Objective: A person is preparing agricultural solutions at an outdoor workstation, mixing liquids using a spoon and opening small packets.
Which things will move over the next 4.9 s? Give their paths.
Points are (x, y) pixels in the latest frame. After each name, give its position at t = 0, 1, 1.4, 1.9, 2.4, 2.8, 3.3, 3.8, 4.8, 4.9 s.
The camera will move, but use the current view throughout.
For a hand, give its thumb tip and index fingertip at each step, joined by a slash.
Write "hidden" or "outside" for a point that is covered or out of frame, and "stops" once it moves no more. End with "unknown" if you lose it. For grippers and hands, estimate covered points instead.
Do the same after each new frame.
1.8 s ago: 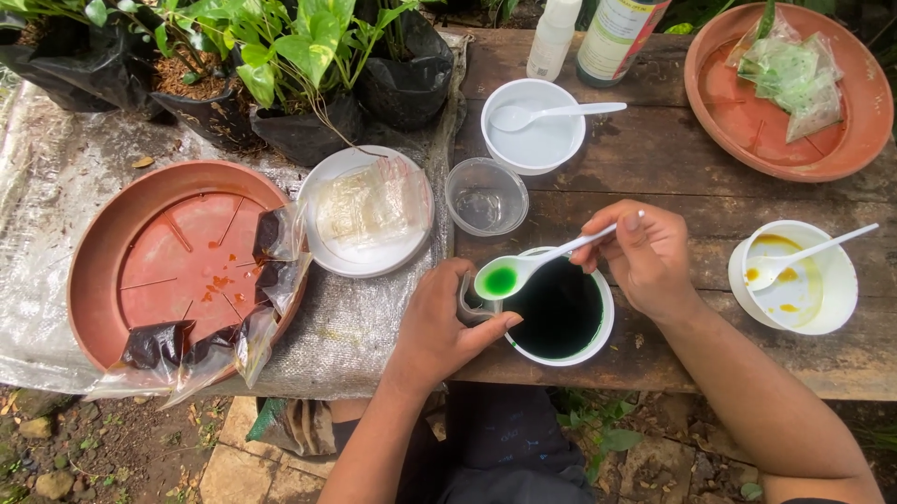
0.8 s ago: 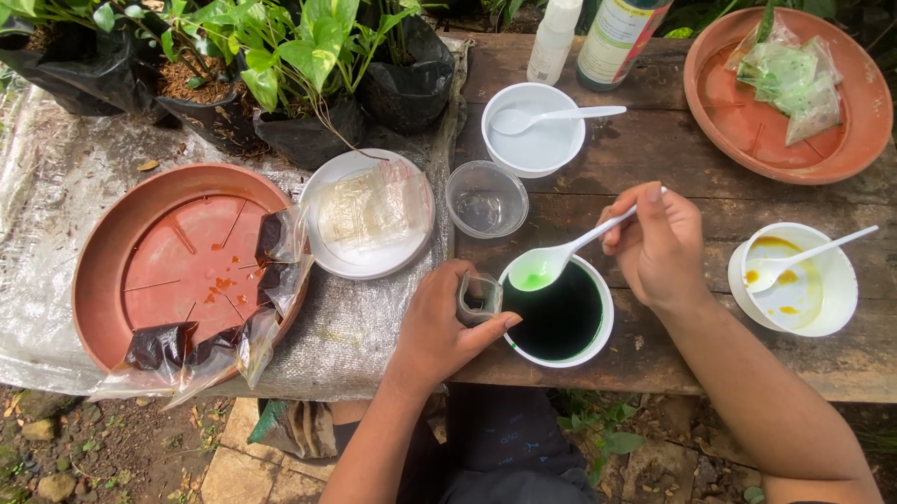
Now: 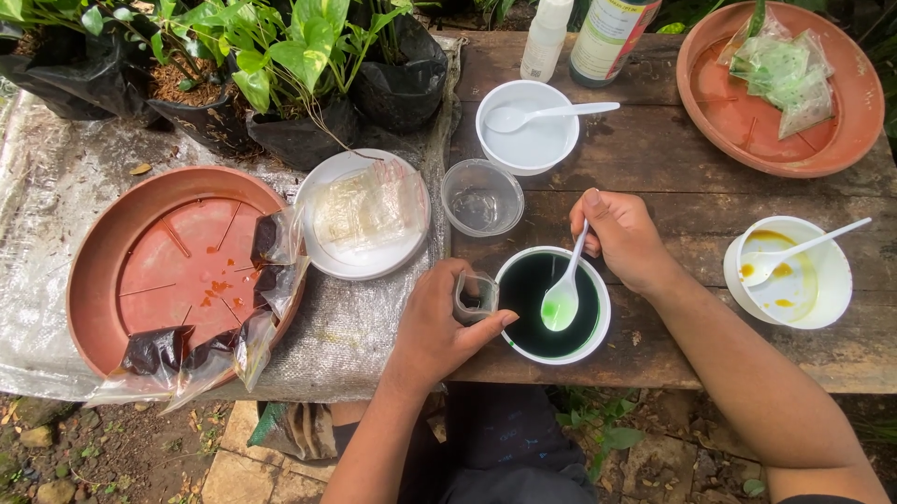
white plastic spoon: (570, 273) (564, 276) (565, 277) (570, 271) (546, 257) (519, 274) (513, 281) (542, 250) (573, 280) (572, 280)
right hand: (587, 187)/(571, 232) (589, 189)/(570, 236) (587, 190)/(570, 236) (605, 180)/(582, 229) (629, 192)/(591, 221) (592, 240)/(558, 255) (607, 252)/(563, 272) (630, 205)/(591, 223) (585, 195)/(573, 242) (584, 194)/(572, 241)

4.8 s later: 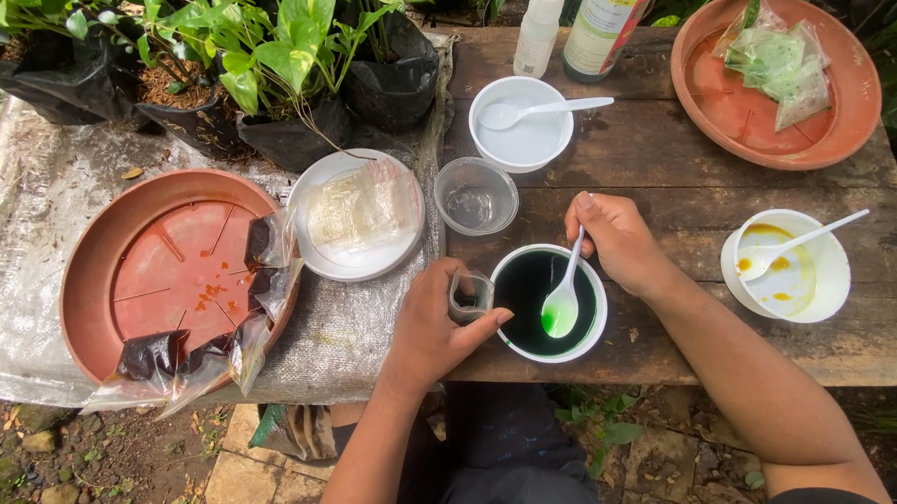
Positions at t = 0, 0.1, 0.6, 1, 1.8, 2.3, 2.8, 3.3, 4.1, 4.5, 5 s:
white plastic spoon: (569, 277) (568, 277) (559, 281) (559, 281) (558, 262) (521, 263) (514, 276) (549, 240) (575, 279) (571, 275) (574, 271)
right hand: (579, 191)/(568, 239) (579, 190)/(568, 238) (583, 194)/(563, 242) (582, 196)/(564, 243) (619, 174)/(587, 218) (599, 220)/(560, 244) (605, 240)/(557, 262) (631, 188)/(592, 211) (578, 188)/(571, 235) stops

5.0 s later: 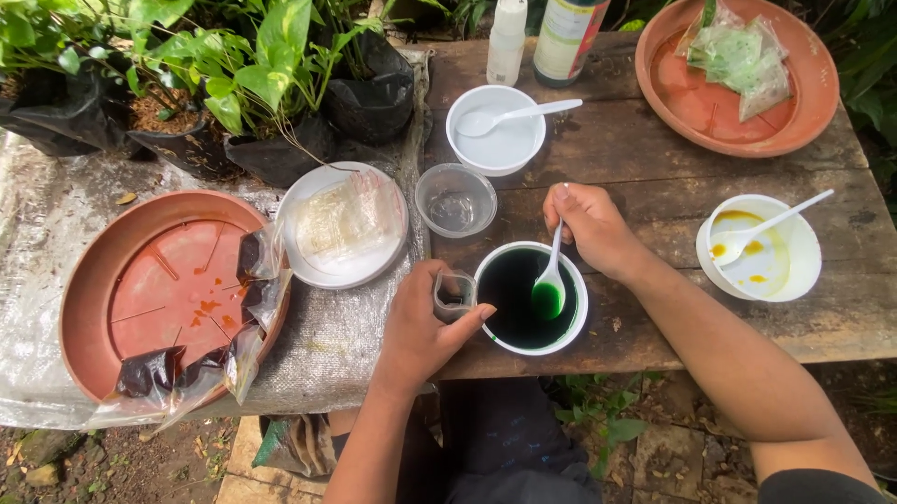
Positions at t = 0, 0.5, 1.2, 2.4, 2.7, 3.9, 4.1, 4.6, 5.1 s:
white plastic spoon: (554, 266) (552, 266) (544, 252) (492, 273) (513, 251) (540, 264) (540, 263) (531, 263) (534, 259)
right hand: (556, 184)/(552, 226) (563, 180)/(556, 225) (595, 166)/(575, 205) (574, 229)/(539, 255) (581, 196)/(551, 217) (562, 182)/(548, 221) (563, 181)/(548, 220) (562, 183)/(542, 220) (568, 177)/(550, 216)

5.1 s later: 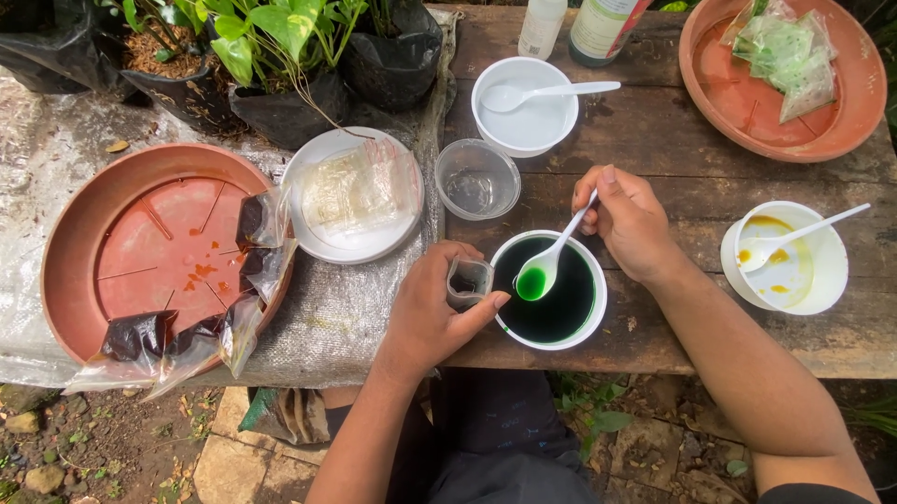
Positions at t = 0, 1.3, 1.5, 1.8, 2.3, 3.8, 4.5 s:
white plastic spoon: (555, 249) (535, 244) (526, 249) (519, 257) (515, 261) (565, 256) (561, 254)
right hand: (603, 165)/(578, 205) (630, 188)/(585, 215) (618, 204)/(571, 228) (611, 216)/(562, 238) (613, 233)/(563, 253) (598, 168)/(580, 209) (597, 171)/(578, 210)

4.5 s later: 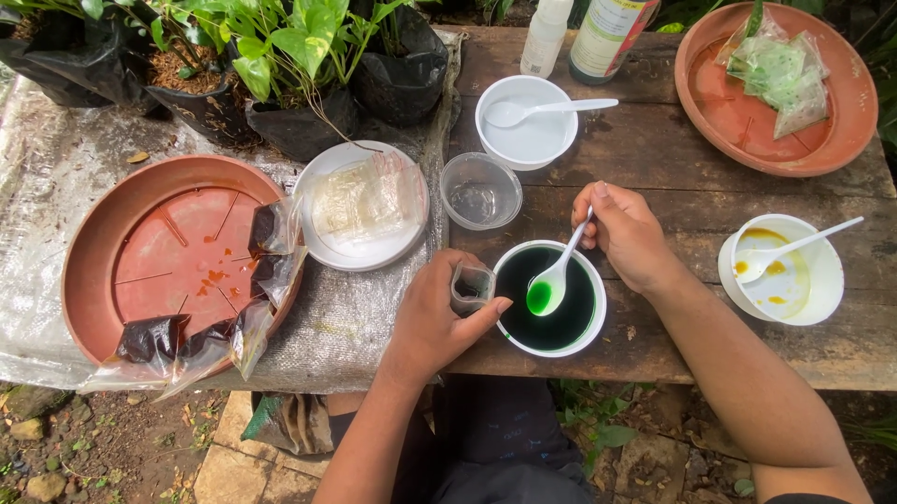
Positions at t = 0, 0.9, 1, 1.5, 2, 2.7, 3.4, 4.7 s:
white plastic spoon: (562, 263) (555, 246) (551, 245) (528, 258) (523, 270) (528, 261) (576, 266) (562, 268)
right hand: (595, 183)/(577, 220) (636, 179)/(596, 209) (635, 183)/(593, 213) (611, 217)/(566, 236) (613, 246)/(560, 262) (621, 233)/(571, 246) (601, 180)/(585, 220) (596, 192)/(576, 225)

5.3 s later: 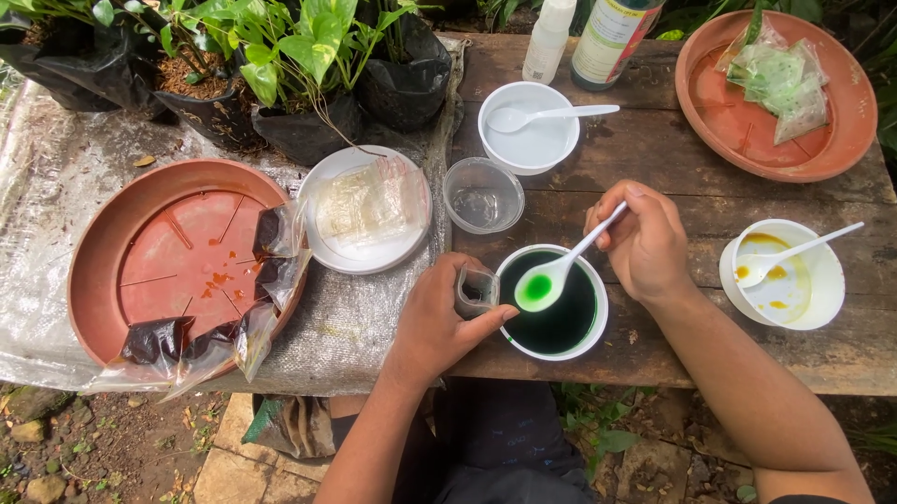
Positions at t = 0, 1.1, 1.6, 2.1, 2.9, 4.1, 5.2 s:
white plastic spoon: (568, 259) (546, 257) (578, 277) (571, 276) (562, 277) (539, 255) (569, 220)
small clear plastic bag: (476, 290) (474, 294) (477, 290) (477, 289) (477, 290) (473, 291) (434, 296)
left hand: (512, 311)/(474, 273) (512, 311)/(474, 274) (511, 310)/(473, 276) (511, 309)/(474, 277) (512, 311)/(474, 277) (512, 312)/(471, 275) (470, 303)/(445, 279)
right hand: (628, 187)/(601, 218) (637, 218)/(592, 236) (595, 188)/(583, 231) (588, 194)/(577, 234) (593, 194)/(573, 235) (632, 203)/(590, 229) (669, 184)/(620, 196)

